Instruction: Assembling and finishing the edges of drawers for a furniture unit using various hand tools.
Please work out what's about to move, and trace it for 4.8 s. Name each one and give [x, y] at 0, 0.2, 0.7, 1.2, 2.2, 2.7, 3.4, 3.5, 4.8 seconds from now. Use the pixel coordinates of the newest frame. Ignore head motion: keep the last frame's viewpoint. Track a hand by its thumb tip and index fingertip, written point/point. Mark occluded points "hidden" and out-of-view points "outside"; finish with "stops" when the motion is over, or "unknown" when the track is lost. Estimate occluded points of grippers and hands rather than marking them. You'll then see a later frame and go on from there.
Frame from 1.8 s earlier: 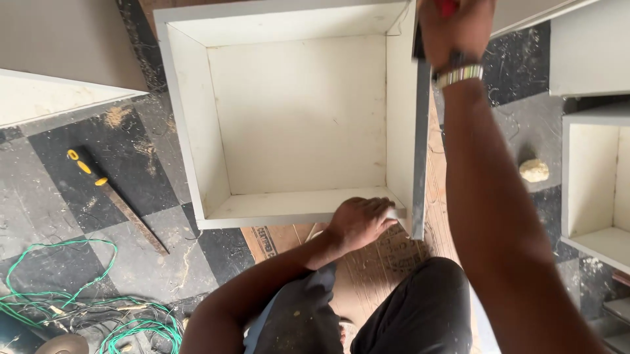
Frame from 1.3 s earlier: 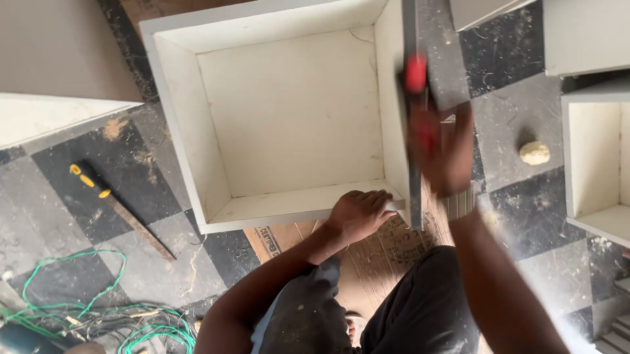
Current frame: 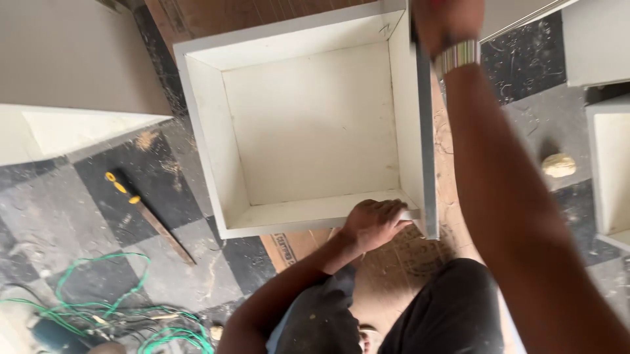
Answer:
black hand plane with red handles: [423, 12] [425, 137] [432, 9] [427, 98] outside [454, 181] [461, 177] [460, 107] [476, 88]
left hand: [410, 225]/[399, 211] [408, 225]/[398, 210] [405, 225]/[395, 211] [403, 226]/[393, 214] [399, 233]/[389, 221] [390, 219]/[383, 199] [415, 70]/[391, 26] [407, 110]/[375, 84] [434, 245]/[401, 188]
right hand: [417, 38]/[424, 21] [419, 154]/[425, 139] outside [420, 114]/[426, 99] outside [462, 188]/[460, 189] [459, 188]/[467, 177] [447, 129]/[457, 113] [473, 104]/[479, 105]

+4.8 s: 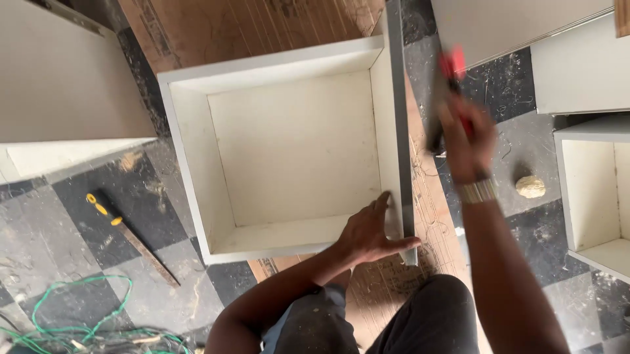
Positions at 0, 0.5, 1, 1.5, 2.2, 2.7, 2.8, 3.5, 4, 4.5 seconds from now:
black hand plane with red handles: [448, 100] [501, 246] [463, 270] [446, 275] [421, 201] [423, 104] [426, 181] [416, 115] [417, 17] [400, 7]
left hand: [420, 247]/[387, 195] [402, 219]/[381, 178] [405, 230]/[395, 177] [380, 157]/[367, 109] [394, 223]/[381, 199] [391, 213]/[377, 204] [391, 211]/[378, 202] [392, 210]/[377, 200] [389, 213]/[377, 204] [389, 218]/[374, 208]
right hand: [446, 115]/[452, 116] [540, 266]/[500, 244] [500, 291]/[474, 267] [472, 286]/[455, 274] [423, 231]/[432, 213] [419, 133]/[427, 119] [427, 198]/[432, 186] [410, 132]/[419, 117] [415, 7]/[422, 3] outside

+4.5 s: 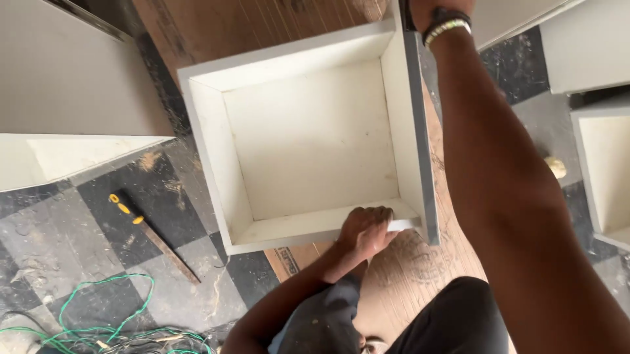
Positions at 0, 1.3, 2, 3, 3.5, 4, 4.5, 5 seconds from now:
black hand plane with red handles: [408, 12] [427, 226] [417, 239] stops
metal file with black and yellow handle: [154, 237] [154, 237] [154, 237] [127, 216] [240, 247] [436, 190] [411, 177] [406, 170]
left hand: [397, 228]/[382, 218] [309, 237]/[291, 210] [291, 221]/[283, 205] [155, 223]/[135, 225] [210, 268]/[217, 254] [333, 219]/[327, 191] [381, 231]/[382, 247] [387, 211]/[397, 230]
right hand: outside/[429, 1] [440, 202]/[444, 194] [409, 207]/[412, 198] [448, 215]/[453, 210] [392, 210]/[399, 189] [429, 227]/[420, 224] [395, 209]/[387, 202] [391, 176]/[386, 179]

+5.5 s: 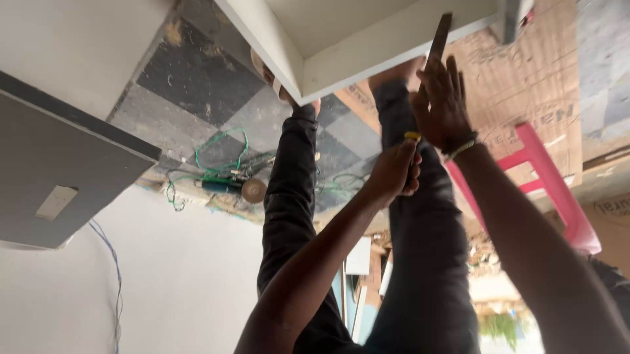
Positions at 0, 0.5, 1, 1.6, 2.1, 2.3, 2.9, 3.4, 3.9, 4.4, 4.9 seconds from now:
metal file with black and yellow handle: [426, 90] [398, 95] [382, 105] [349, 82] [351, 104] [404, 107] [349, 120] [334, 70] [455, 159] [478, 191] [471, 159]
left hand: [408, 137]/[414, 158] [382, 146]/[387, 170] [361, 139]/[378, 152] [339, 132]/[349, 149] [339, 131]/[353, 151] [345, 85]/[314, 80] [319, 71]/[313, 76] [299, 26]/[270, 12] outside [432, 91]/[420, 58] [425, 80]/[419, 66]
right hand: [417, 92]/[422, 66] [395, 119]/[419, 89] [375, 116]/[368, 121] [343, 113]/[339, 115] [353, 117]/[350, 115] [396, 141]/[394, 119] [354, 163]/[358, 129] [327, 113]/[334, 78] [439, 183]/[430, 166] [449, 215]/[437, 192] [426, 174]/[420, 159]

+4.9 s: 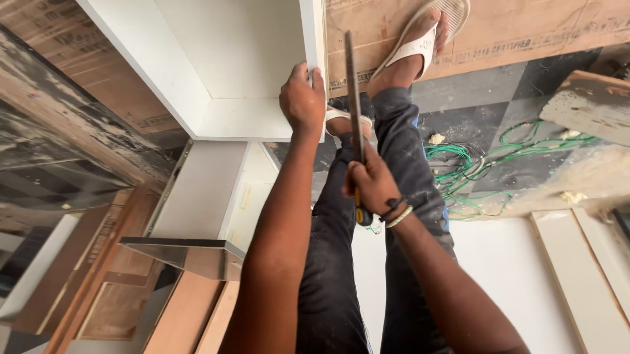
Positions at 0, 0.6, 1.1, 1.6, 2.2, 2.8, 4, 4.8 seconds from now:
metal file with black and yellow handle: [356, 130] [345, 106] [356, 110] [338, 102] [344, 93] [327, 88] [330, 75] [337, 76]
left hand: [316, 69]/[304, 63] [344, 112]/[328, 96] [335, 30]/[347, 9] [330, 40]/[323, 12] [348, 44]/[344, 9] [346, 22]/outside [341, 43]/[342, 7] [341, 39]/[345, 8]
right hand: [353, 161]/[348, 146] [341, 163]/[352, 118] [351, 148]/[357, 118] [329, 147]/[339, 112] [342, 137]/[345, 112] [338, 114]/[341, 93] [328, 114]/[326, 96] [332, 120]/[333, 100]

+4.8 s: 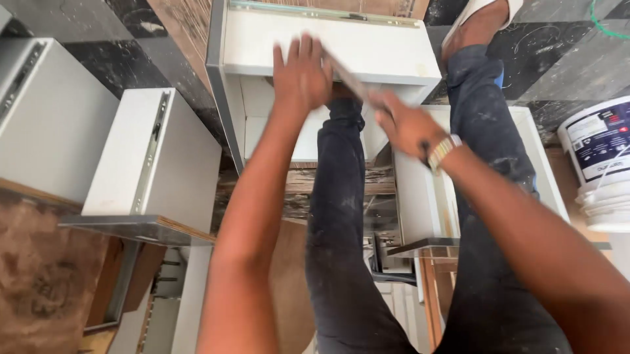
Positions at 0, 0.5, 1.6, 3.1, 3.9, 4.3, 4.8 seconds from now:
metal file with black and yellow handle: [354, 85] [362, 92] [368, 98] [382, 93] [399, 95] [407, 113] [413, 81]
left hand: [328, 63]/[314, 37] [341, 63]/[322, 41] [346, 68]/[327, 46] [357, 68]/[342, 57] [374, 73]/[356, 52] [380, 84]/[361, 63] [385, 71]/[370, 43]
right hand: [378, 124]/[372, 102] [381, 113]/[380, 93] [385, 118]/[383, 99] [407, 121]/[401, 101] [424, 114]/[417, 99] [431, 127]/[422, 106] [439, 117]/[431, 99]

